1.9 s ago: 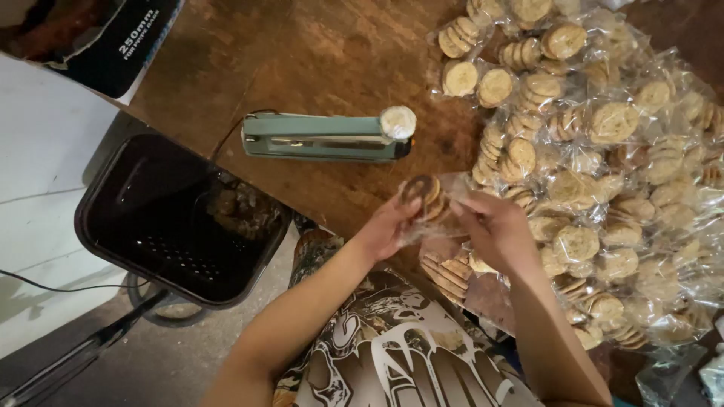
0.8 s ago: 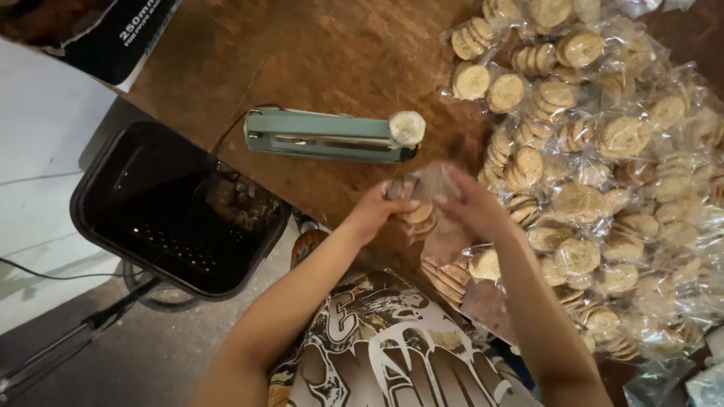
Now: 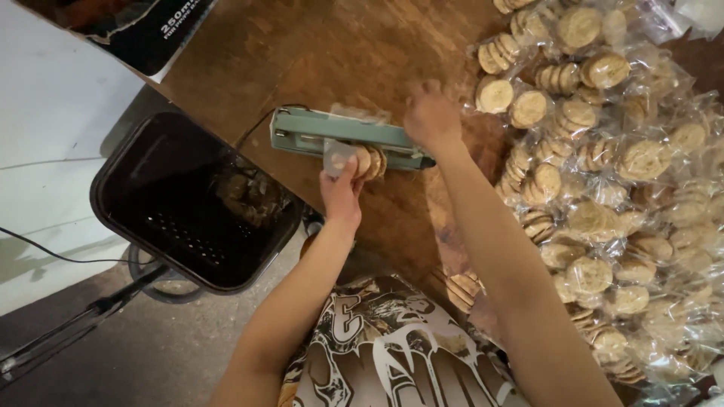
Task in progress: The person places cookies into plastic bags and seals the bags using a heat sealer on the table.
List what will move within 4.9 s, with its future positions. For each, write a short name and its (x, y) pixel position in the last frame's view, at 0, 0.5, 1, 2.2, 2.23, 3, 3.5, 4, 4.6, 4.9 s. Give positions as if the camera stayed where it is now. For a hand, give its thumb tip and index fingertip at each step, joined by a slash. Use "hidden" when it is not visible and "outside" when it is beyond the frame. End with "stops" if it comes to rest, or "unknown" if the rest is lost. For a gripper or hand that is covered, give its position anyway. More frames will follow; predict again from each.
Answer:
clear bag of cookies: (359, 161) (363, 161) (360, 159) (244, 196) (244, 196) hidden hidden hidden hidden hidden
clear bag of cookies: (527, 109) (527, 109) (527, 109) (471, 186) (473, 187) (448, 228) (438, 217) (422, 196) (348, 164) (354, 162)
left hand: (350, 159)/(341, 159) (357, 159)/(348, 161) (358, 160)/(347, 158) (247, 218)/(256, 215) (250, 218)/(259, 215) (446, 234)/(450, 198) (438, 220)/(444, 196) (421, 190)/(416, 176) (343, 159)/(335, 154) (352, 157)/(346, 157)
right hand: (413, 102)/(410, 81) (416, 99)/(421, 78) (413, 99)/(418, 80) (469, 164)/(487, 149) (479, 160)/(496, 147) (469, 219)/(471, 216) (465, 231)/(463, 201) (518, 139)/(526, 109) (407, 117)/(399, 78) (408, 110)/(407, 83)

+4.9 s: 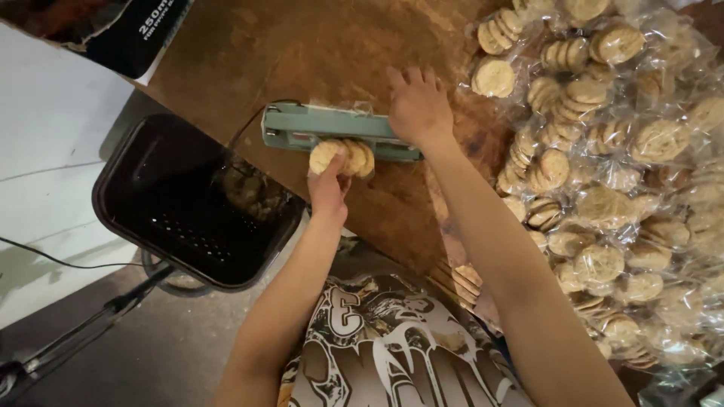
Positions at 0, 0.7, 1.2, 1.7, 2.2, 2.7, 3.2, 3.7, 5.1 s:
clear bag of cookies: (342, 157) (346, 155) (344, 197) (228, 196) (228, 196) hidden hidden hidden hidden
clear bag of cookies: (493, 78) (493, 78) (493, 78) (490, 79) (494, 74) (502, 123) (458, 255) (433, 230) (429, 223)
left hand: (341, 151)/(335, 151) (350, 154)/(332, 153) (351, 203)/(338, 185) (299, 201)/(306, 198) (343, 247)/(342, 210) (359, 217)/(369, 204) (433, 217)/(458, 209) (401, 197)/(430, 188) (407, 199)/(432, 194)
right hand: (396, 97)/(393, 67) (398, 96)/(399, 76) (516, 70)/(543, 55) (522, 90)/(526, 83) (520, 83)/(560, 69) (545, 97)/(551, 91) (530, 244)/(531, 235) (459, 230)/(461, 208) (459, 224)/(451, 225)

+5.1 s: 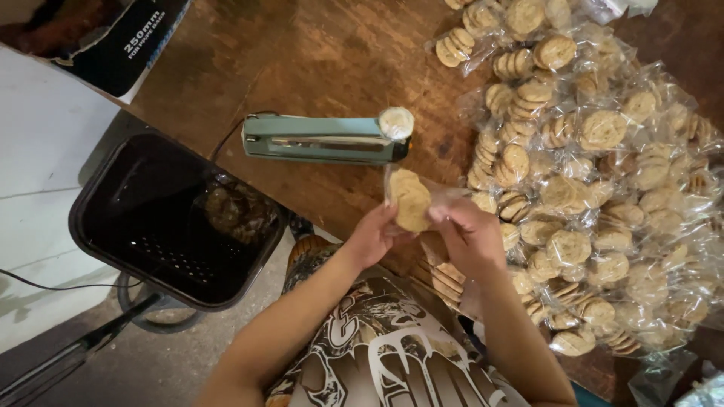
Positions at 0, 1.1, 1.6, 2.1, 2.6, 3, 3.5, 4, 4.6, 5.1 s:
teal heat sealer: (325, 138) (325, 138) (325, 138) (321, 144) (324, 143) (326, 141) (314, 150) stops
clear bag of cookies: (409, 200) (349, 181) (340, 173) (319, 170) (323, 173) (323, 173) (358, 210) (264, 229) hidden hidden
clear bag of cookies: (455, 47) (455, 47) (455, 47) (455, 47) (455, 47) (455, 47) (455, 47) (480, 117) (409, 224) (386, 225)
left hand: (390, 199)/(413, 195) (345, 173)/(340, 168) (334, 168)/(328, 163) (313, 167)/(309, 164) (322, 169)/(319, 169) (319, 171)/(320, 170) (357, 214)/(353, 197) (258, 235)/(254, 226) (402, 230)/(411, 203) (389, 220)/(396, 203)
right hand: (438, 214)/(430, 214) (454, 113)/(456, 96) (371, 97)/(370, 83) (370, 109)/(373, 97) (373, 108)/(374, 97) (374, 109)/(374, 99) (485, 50)/(493, 46) (528, 91)/(524, 91) (441, 219)/(441, 212) (420, 210)/(415, 195)

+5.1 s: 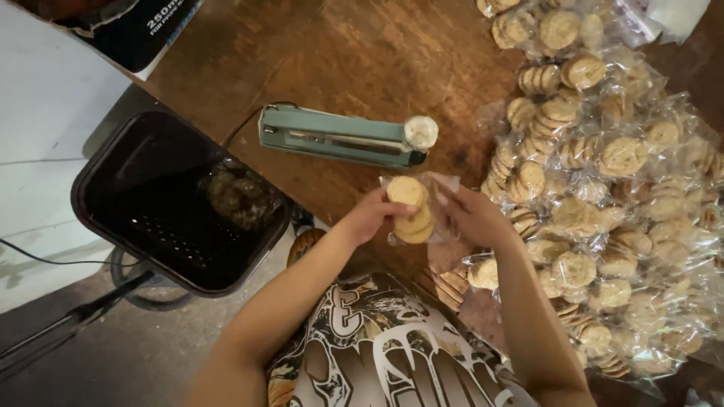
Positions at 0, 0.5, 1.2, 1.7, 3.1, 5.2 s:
teal heat sealer: (343, 135) (343, 135) (343, 129) (344, 133) (359, 117) (359, 117)
clear bag of cookies: (411, 209) (369, 161) (348, 157) (348, 159) (300, 211) hidden
left hand: (410, 208)/(416, 192) (370, 163)/(355, 156) (345, 152)/(335, 153) (345, 156)/(334, 157) (307, 214)/(289, 197) outside
right hand: (441, 199)/(436, 185) (468, 105)/(470, 87) (397, 97)/(400, 75) (396, 100)/(396, 80) (422, 203)/(415, 200) (441, 150)/(448, 147)

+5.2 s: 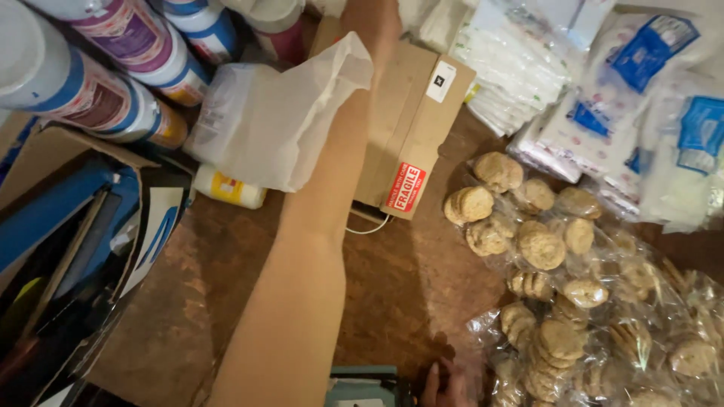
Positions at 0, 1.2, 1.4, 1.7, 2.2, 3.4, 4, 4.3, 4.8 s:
white pack of plastic bags with blue label: (690, 153) (690, 153) (690, 153) (690, 153) (690, 153) (663, 183) outside outside outside
left hand: (391, 4)/outside (439, 57)/(458, 12) (460, 142)/(494, 100) (443, 244)/(467, 215) (345, 280)/(353, 246) (330, 289)/(336, 259) (308, 298)/(315, 269) (321, 303)/(329, 274) (326, 306)/(332, 276)
right hand: (437, 365)/(444, 358) (434, 363)/(441, 358) (454, 364)/(463, 359) (597, 204)/(635, 189) (548, 134)/(590, 104) (554, 204)/(561, 215) outside outside outside

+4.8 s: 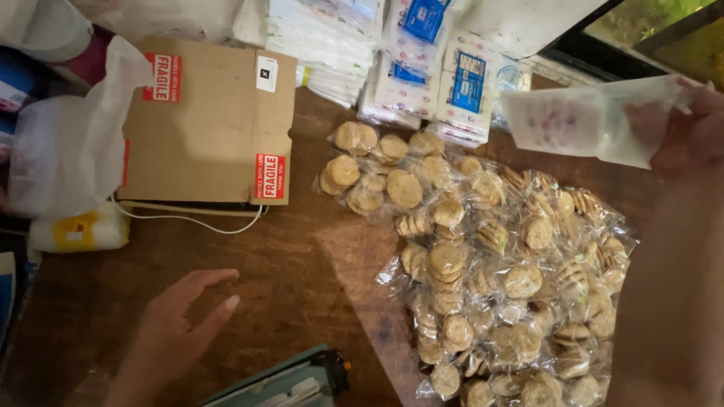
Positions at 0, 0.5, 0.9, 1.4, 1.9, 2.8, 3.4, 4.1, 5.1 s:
teal heat sealer: (283, 382) (283, 382) (283, 382) (283, 382) (283, 382) (283, 382) (283, 382) outside outside
clear bag of cookies: (404, 188) (404, 188) (404, 188) (404, 188) (404, 188) outside outside outside outside
white pack of plastic bags with blue label: (588, 120) (720, 241) (701, 302) hidden hidden hidden hidden hidden hidden
left hand: (233, 302)/(231, 274) (241, 299)/(236, 269) (232, 366)/(221, 333) outside outside outside/(429, 396) outside/(368, 392) (286, 406)/(263, 399) (279, 405)/(263, 406)
right hand: (710, 87)/(666, 86) (643, 199)/(627, 189) (554, 262)/(557, 249) outside/(390, 390) (399, 199)/(401, 189) outside outside/(389, 395) (334, 358)/(318, 342) (301, 326)/(293, 304)

